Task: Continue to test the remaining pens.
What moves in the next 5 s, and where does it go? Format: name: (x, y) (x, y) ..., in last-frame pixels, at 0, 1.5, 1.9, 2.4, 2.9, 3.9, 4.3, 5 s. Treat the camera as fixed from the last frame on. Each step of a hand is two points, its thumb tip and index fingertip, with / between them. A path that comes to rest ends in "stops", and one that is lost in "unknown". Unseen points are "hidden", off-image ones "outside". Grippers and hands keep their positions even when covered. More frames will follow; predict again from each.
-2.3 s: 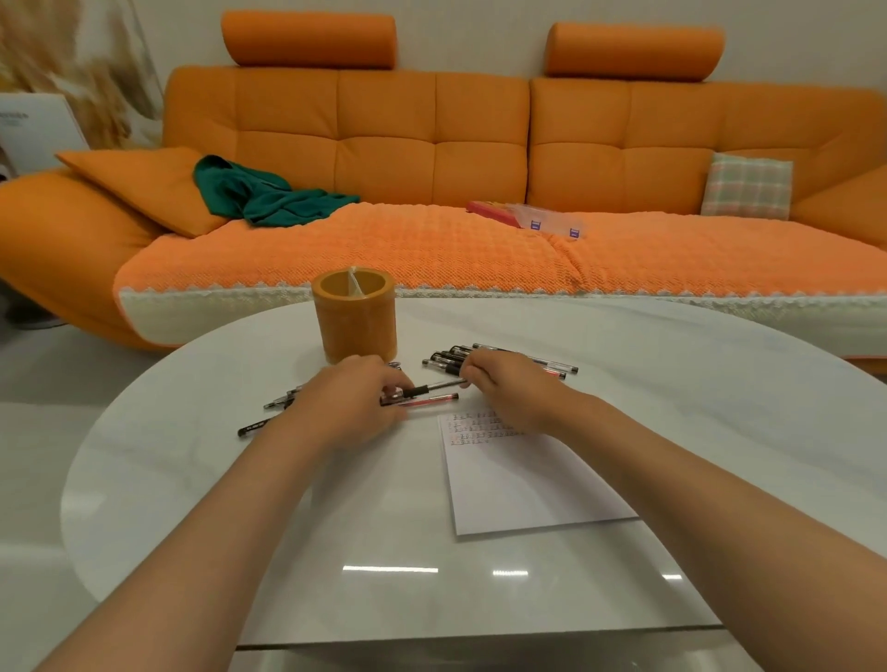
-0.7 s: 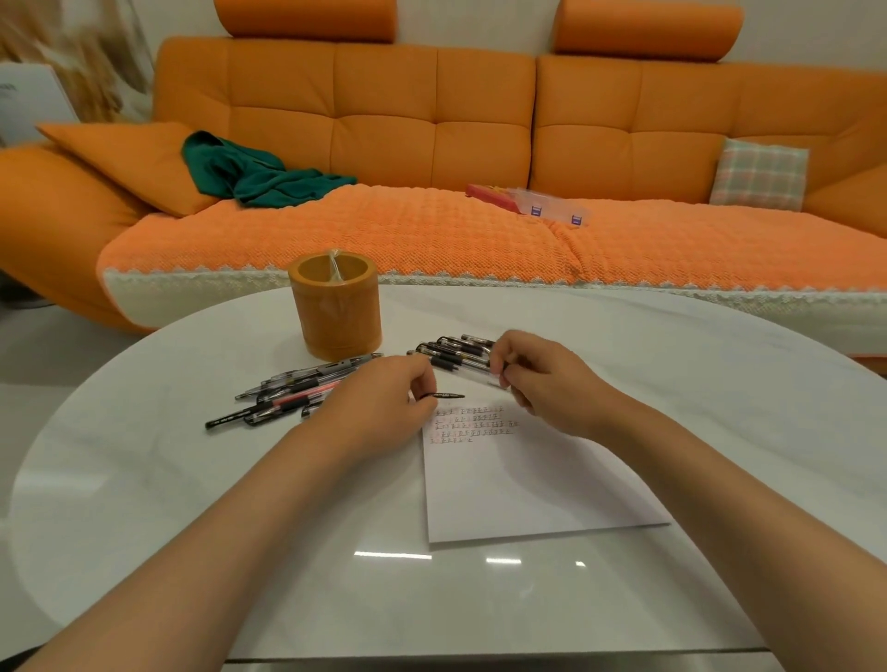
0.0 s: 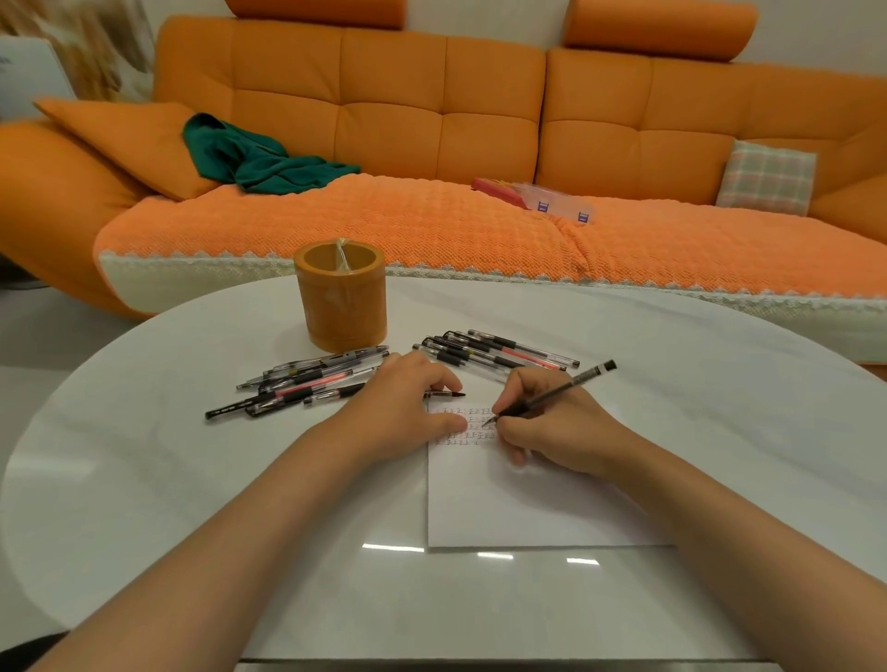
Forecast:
black gel pen: (550, 394) (553, 419) (552, 417) (560, 396) (534, 384) (502, 389) (499, 415) (468, 365)
red gel pen: (353, 389) (353, 389) (353, 389) (353, 389) (353, 389) (353, 389) (353, 389) (389, 381)
clear pen cap with black clip: (443, 394) (446, 395) (446, 395) (446, 395) (442, 396) (460, 397) (473, 424) (427, 351)
left hand: (470, 418)/(466, 381) (473, 417)/(464, 379) (473, 418)/(464, 380) (475, 417)/(465, 378) (449, 398)/(456, 384) (466, 384)/(472, 377) (486, 414)/(481, 418) (391, 376)/(396, 359)
right hand: (504, 425)/(502, 419) (494, 436)/(512, 434) (490, 437)/(508, 437) (501, 406)/(509, 406) (529, 360)/(489, 341) (470, 398)/(471, 396) (463, 422)/(525, 419) (490, 366)/(476, 360)

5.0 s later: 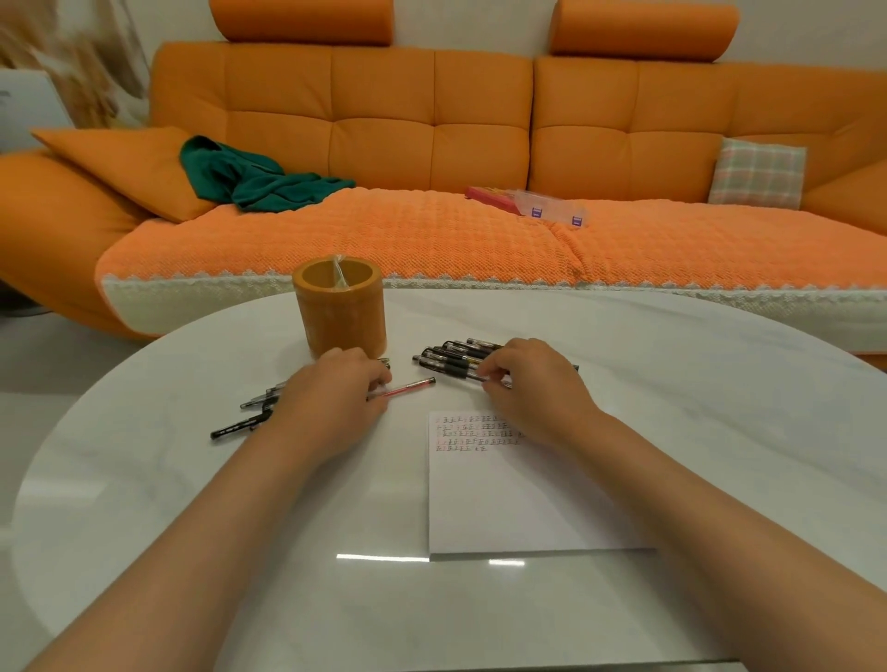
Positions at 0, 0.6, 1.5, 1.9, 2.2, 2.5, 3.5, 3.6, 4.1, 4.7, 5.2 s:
red gel pen: (388, 394) (411, 394) (499, 391) (496, 397) (491, 401) (517, 394) (544, 404) (550, 416) (546, 423) stops
clear pen cap with black clip: hidden hidden (453, 396) (457, 398) (454, 401) (455, 403) (437, 421) stops
left hand: (391, 388)/(396, 371) (410, 384)/(421, 383) (464, 394)/(462, 385) (466, 400)/(469, 397) (461, 403)/(463, 405) (453, 400)/(453, 399) (465, 430)/(455, 399) (464, 430)/(454, 398) (476, 433)/(456, 396) stops
right hand: (489, 374)/(475, 368) (474, 364)/(444, 346) (478, 394)/(470, 391) (464, 396)/(463, 405) (459, 401)/(464, 409) (493, 391)/(478, 368) (504, 436)/(499, 433) (502, 439)/(507, 439) (494, 441)/(511, 441) stops

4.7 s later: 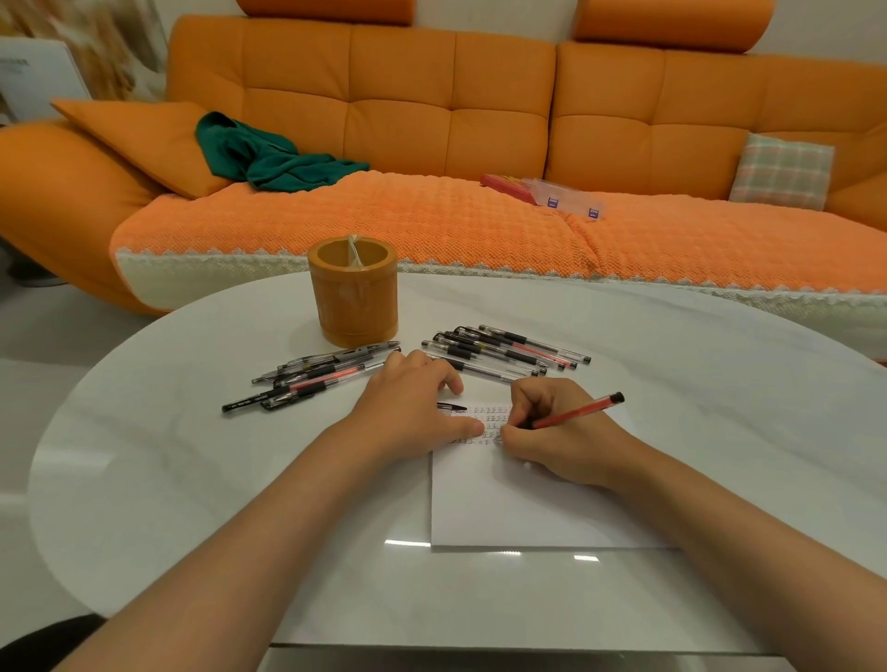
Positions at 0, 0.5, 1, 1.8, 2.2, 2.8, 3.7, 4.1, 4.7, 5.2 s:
red gel pen: (564, 416) (564, 415) (563, 417) (556, 370) (521, 376) (499, 390) (495, 380) (485, 377) (473, 365) hidden
black gel pen: (323, 385) (323, 385) (323, 385) (323, 385) (323, 385) (323, 385) (323, 385) (373, 370) (381, 388) (421, 375)
clear pen cap with black clip: (450, 406) (450, 408) (448, 407) (447, 406) (450, 385) (475, 397) (457, 376) (442, 365) (438, 359) hidden
left hand: (486, 420)/(465, 383) (486, 421)/(465, 384) (486, 420)/(465, 383) (455, 406)/(457, 382) (440, 374)/(454, 375) (476, 384)/(483, 387) (455, 361)/(460, 370) (388, 369)/(390, 353) (381, 371)/(384, 376) (415, 386)/(416, 365)
right hand: (505, 433)/(524, 432) (506, 434)/(524, 433) (502, 436)/(518, 438) (541, 364)/(512, 340) (503, 383)/(499, 361) (497, 384)/(480, 396) (493, 389)/(477, 373) (494, 375)/(481, 375) (474, 374)/(457, 362) (461, 368)/(450, 362)

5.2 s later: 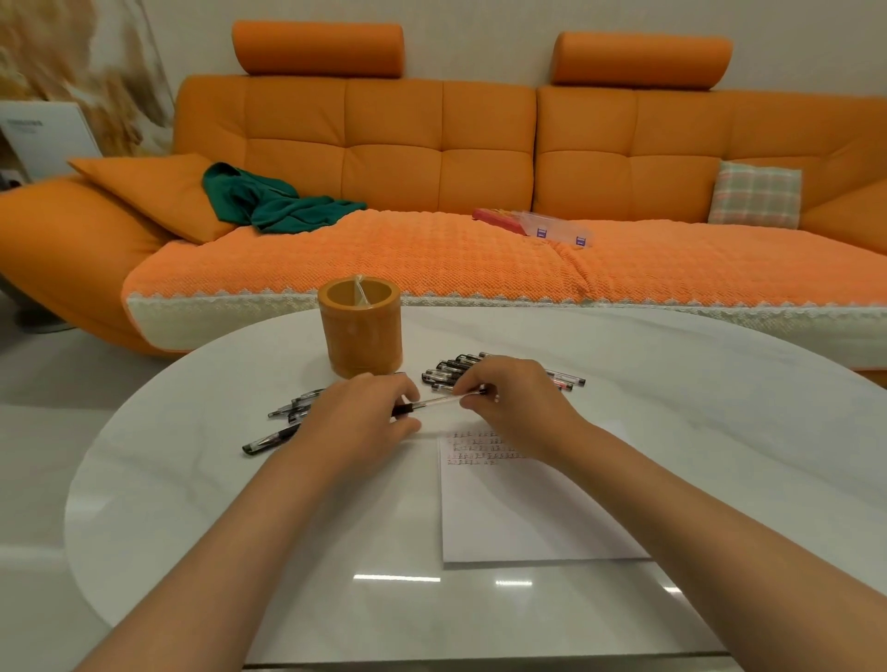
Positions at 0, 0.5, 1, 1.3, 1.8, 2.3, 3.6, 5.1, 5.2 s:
black gel pen: (431, 402) (478, 413) (503, 412) (533, 418) (553, 430) (549, 411) (559, 441) (552, 415) (543, 412)
clear pen cap with black clip: hidden (443, 418) (471, 414) (478, 419) (460, 416) (455, 420) (456, 422) (455, 423) (441, 423)
left hand: (423, 413)/(423, 393) (466, 425)/(465, 406) (473, 408)/(479, 411) (478, 414)/(484, 417) (449, 411)/(455, 408) (486, 438)/(470, 395) (490, 448)/(467, 399) (486, 435)/(467, 399) (475, 417)/(462, 390)
right hand: (465, 394)/(455, 389) (471, 410)/(460, 408) (479, 407)/(481, 419) (484, 411)/(478, 418) (530, 398)/(490, 399) (505, 428)/(491, 419) (504, 460)/(524, 459) (519, 407)/(489, 394) (523, 402)/(493, 376)

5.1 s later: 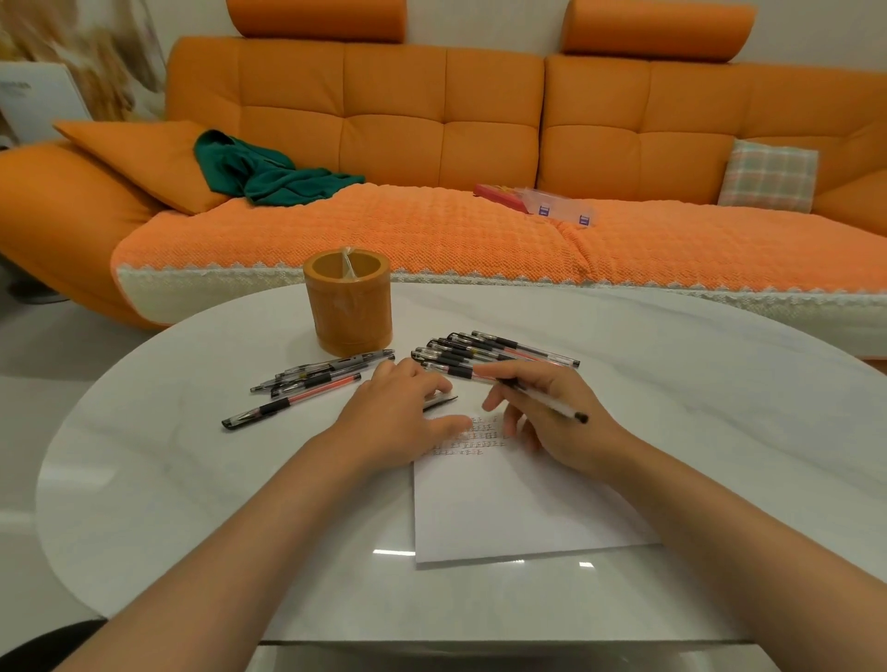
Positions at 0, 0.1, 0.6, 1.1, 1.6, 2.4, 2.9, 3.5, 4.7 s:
black gel pen: (536, 395) (528, 392) (510, 365) (502, 372) (499, 392) (467, 379) (454, 376) hidden (470, 380)
red gel pen: (292, 400) (292, 400) (292, 400) (292, 400) (292, 400) (292, 400) (258, 417) (440, 386) (503, 406)
clear pen cap with black clip: (439, 402) (425, 401) (435, 388) (443, 384) (473, 398) (421, 372) (413, 365) hidden hidden
clear pen cap with black clip: (237, 421) (237, 421) (237, 421) (237, 421) (237, 421) (237, 421) (237, 424) (327, 413) (469, 404)
left hand: (472, 415)/(456, 378) (462, 397)/(451, 368) (430, 384)/(435, 374) (440, 382)/(443, 371) (478, 394)/(475, 396) (415, 357)/(422, 358) (350, 369)/(355, 373) (460, 392)/(460, 379) (475, 403)/(479, 405)
right hand: (508, 387)/(477, 373) (512, 383)/(482, 354) (485, 374)/(482, 349) (487, 371)/(470, 369) (458, 410)/(503, 413) (490, 388)/(473, 375) (479, 372)/(470, 372) (461, 385)/(456, 375) (478, 401)/(487, 417)

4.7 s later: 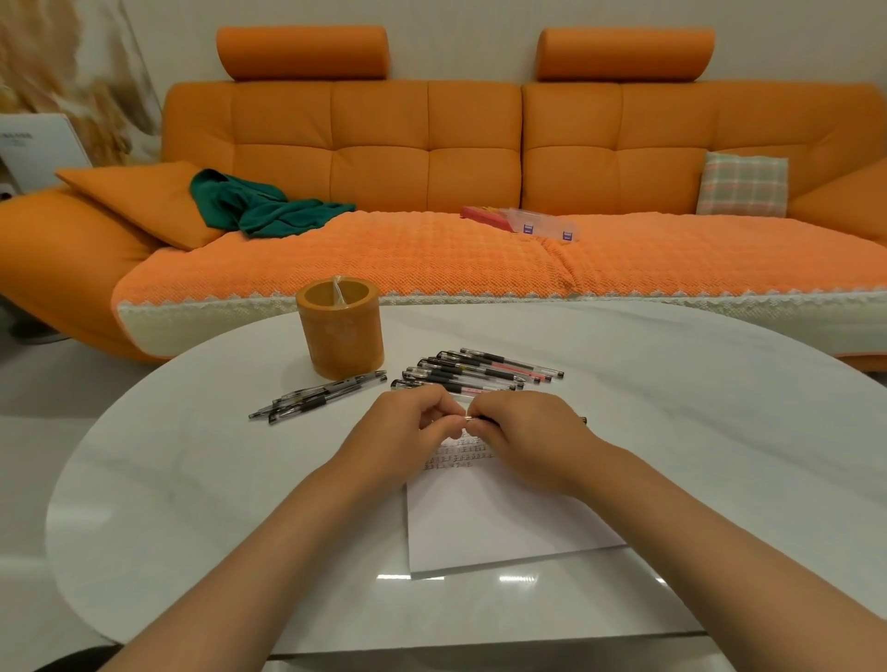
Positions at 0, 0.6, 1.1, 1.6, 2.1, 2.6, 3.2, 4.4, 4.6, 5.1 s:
red gel pen: (485, 418) (512, 416) (534, 403) (529, 425) (526, 433) (530, 437) (529, 437) (495, 388) (492, 404) (481, 411)
clear pen cap with black clip: (455, 418) (440, 427) (438, 425) (434, 425) (436, 425) (436, 425) (435, 426) (432, 422) (430, 410) (454, 417)
left hand: (463, 417)/(467, 419) (439, 421)/(441, 416) (463, 433)/(450, 413) (463, 435)/(454, 410) (473, 441)/(457, 413) (473, 441)/(457, 414) (471, 442)/(456, 415) (432, 426)/(433, 418) (429, 411)/(433, 404) (454, 414)/(460, 419)
right hand: (465, 415)/(476, 431) (491, 415)/(482, 410) (489, 415)/(474, 398) (490, 450)/(493, 447) (482, 452)/(501, 451) (484, 457)/(503, 454) (484, 459)/(501, 455) (485, 393)/(477, 375) (482, 406)/(466, 398) (465, 418)/(468, 425)

